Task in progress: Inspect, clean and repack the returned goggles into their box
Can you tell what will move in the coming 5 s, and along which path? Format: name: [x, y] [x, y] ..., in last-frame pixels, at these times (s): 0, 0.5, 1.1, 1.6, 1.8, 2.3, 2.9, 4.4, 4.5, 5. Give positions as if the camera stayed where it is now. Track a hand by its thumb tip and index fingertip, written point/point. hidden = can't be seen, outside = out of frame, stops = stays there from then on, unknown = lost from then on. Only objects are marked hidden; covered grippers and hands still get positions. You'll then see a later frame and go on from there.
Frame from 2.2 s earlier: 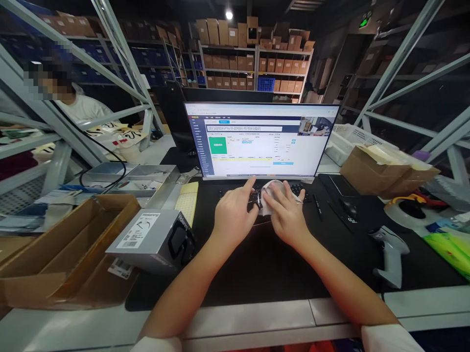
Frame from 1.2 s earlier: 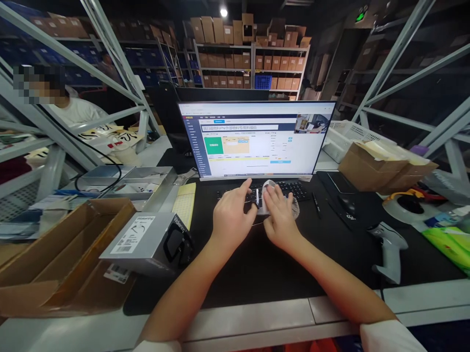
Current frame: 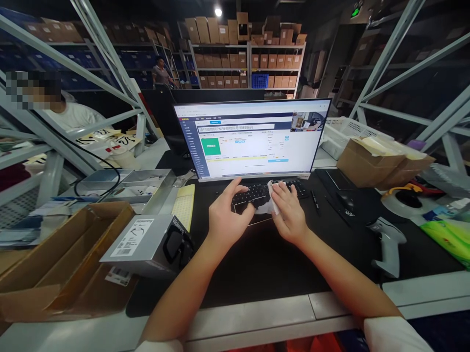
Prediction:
clear goggles with black arms: [254, 198] [253, 199] [259, 199] [259, 200] [256, 202] [247, 187] [278, 221] [269, 209] [265, 214] [261, 209]
light grey cleaning cloth: [273, 196] [271, 193] [275, 191] [274, 192] [274, 196] [295, 202] [280, 219] [284, 213] [280, 217] [284, 210]
left hand: [246, 202]/[240, 178] [249, 202]/[243, 181] [251, 203]/[246, 182] [249, 202]/[242, 181] [251, 203]/[246, 182] [236, 189]/[232, 176] [275, 229]/[277, 208] [270, 214]/[260, 199] [270, 216]/[259, 201] [266, 213]/[258, 197]
right hand: [276, 211]/[274, 191] [272, 215]/[259, 202] [278, 207]/[265, 193] [283, 207]/[275, 191] [269, 222]/[257, 209] [313, 175]/[308, 185] [293, 188]/[288, 200] [296, 194]/[277, 193] [283, 203]/[267, 201] [289, 202]/[277, 196]

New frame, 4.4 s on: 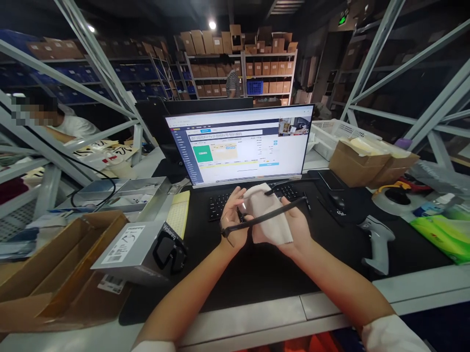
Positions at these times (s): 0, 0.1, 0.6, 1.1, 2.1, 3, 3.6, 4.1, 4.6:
clear goggles with black arms: [253, 212] [250, 217] [247, 212] [255, 224] [254, 216] [252, 209] [252, 208] [250, 212] [249, 212]
light grey cleaning cloth: [269, 215] [264, 219] [268, 212] [262, 218] [265, 212] [263, 220] [269, 212] [255, 232] [257, 229]
right hand: [279, 196]/[262, 196] [267, 205]/[253, 204] [273, 204]/[262, 199] [268, 207]/[253, 204] [275, 199]/[258, 197] [273, 202]/[264, 199] [279, 199]/[272, 198] [261, 213]/[252, 212] [264, 211]/[251, 206]

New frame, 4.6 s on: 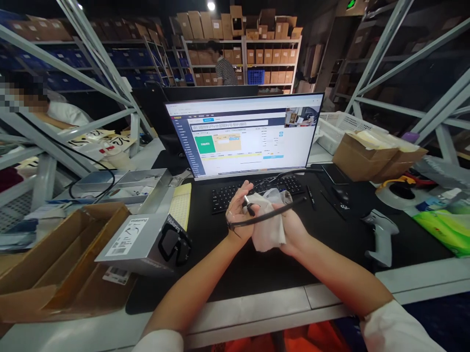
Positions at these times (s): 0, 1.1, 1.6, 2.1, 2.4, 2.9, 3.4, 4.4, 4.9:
clear goggles with black arms: [256, 205] [234, 190] [240, 187] [247, 183] [262, 210] [280, 217] [267, 204] [251, 199] [267, 214]
light grey cleaning cloth: [267, 222] [279, 197] [329, 224] stops
white paper tissue: hidden hidden hidden hidden [390, 180] [294, 218] [287, 203] [271, 198] [271, 199]
small spray bottle: [438, 201] [438, 201] [438, 201] [438, 201] [438, 201] [438, 201] [442, 197] [448, 190] [386, 231]
left hand: [258, 207]/[249, 192] [248, 194]/[236, 182] [248, 197]/[239, 180] [254, 190]/[241, 179] [270, 211]/[269, 198] [282, 225]/[284, 216] [273, 208]/[274, 203] [260, 201]/[259, 195] [273, 214]/[266, 201]
right hand: [270, 204]/[257, 199] [289, 179]/[273, 181] [362, 202]/[362, 195] outside [395, 173]/[390, 178] [289, 201]/[293, 206] [443, 181]/[445, 178] [438, 187]/[462, 181] [373, 229]/[393, 203]

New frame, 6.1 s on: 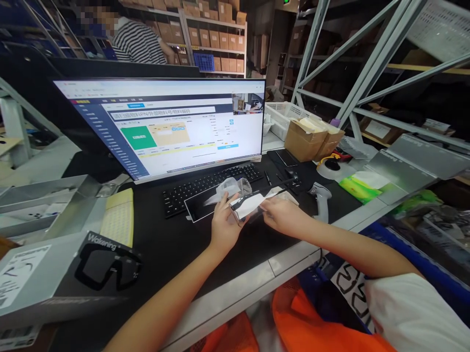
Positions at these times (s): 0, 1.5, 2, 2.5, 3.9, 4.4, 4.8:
clear goggles with black arms: [244, 207] [217, 188] [227, 189] [235, 196] [227, 193] [210, 182] [222, 199]
white paper tissue: [251, 204] [235, 197] [245, 202] [281, 199] [241, 196] [245, 192] [254, 196]
small spray bottle: [270, 215] [350, 165] stops
left hand: [247, 212]/[243, 201] [222, 193]/[223, 191] [221, 192]/[227, 190] [232, 201]/[226, 189] [230, 200]/[225, 190] [212, 189]/[204, 180] [210, 197]/[200, 181]

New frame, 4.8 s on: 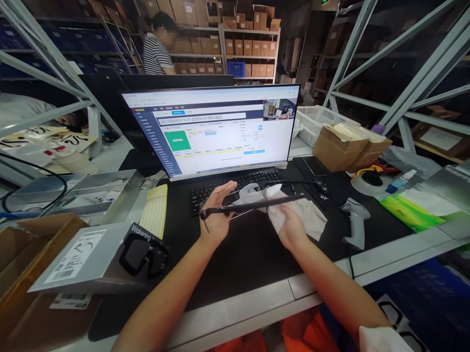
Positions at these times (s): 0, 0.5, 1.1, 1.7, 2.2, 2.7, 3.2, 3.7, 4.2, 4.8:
clear goggles with black arms: [246, 205] [261, 208] [258, 210] [239, 200] [252, 213] [259, 216] [265, 234] [265, 231] [261, 230] [263, 227]
white paper tissue: [278, 205] [274, 200] [268, 195] [266, 207] [288, 202] [281, 205] [272, 210] [271, 221] [283, 202] [280, 213]
left hand: [236, 204]/[227, 186] [255, 212]/[248, 199] [254, 211]/[250, 199] [242, 200]/[236, 188] [247, 215]/[240, 189] [255, 217]/[259, 208] [262, 229]/[271, 208] [258, 220]/[256, 193] [258, 227]/[255, 189] [260, 224]/[259, 193]

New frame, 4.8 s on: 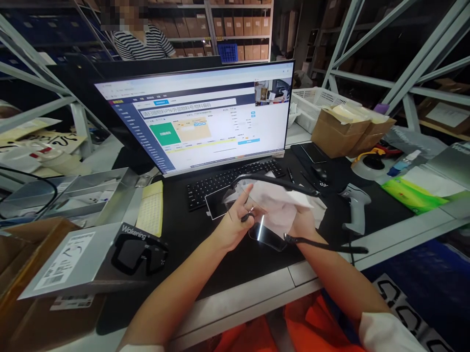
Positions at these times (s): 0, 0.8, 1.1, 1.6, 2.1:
clear goggles with black arms: [258, 220] [247, 218] [243, 213] [255, 206] [247, 199]
white paper tissue: [276, 204] [267, 215] [263, 216] [274, 206] [254, 215]
left hand: [254, 218]/[254, 184] [247, 214]/[218, 191] [249, 219]/[219, 191] [252, 210]/[236, 193] [252, 207]/[246, 201]
right hand: [289, 192]/[270, 194] [272, 212]/[269, 204] [264, 198]/[261, 203] [275, 210]/[271, 199] [257, 227]/[251, 202]

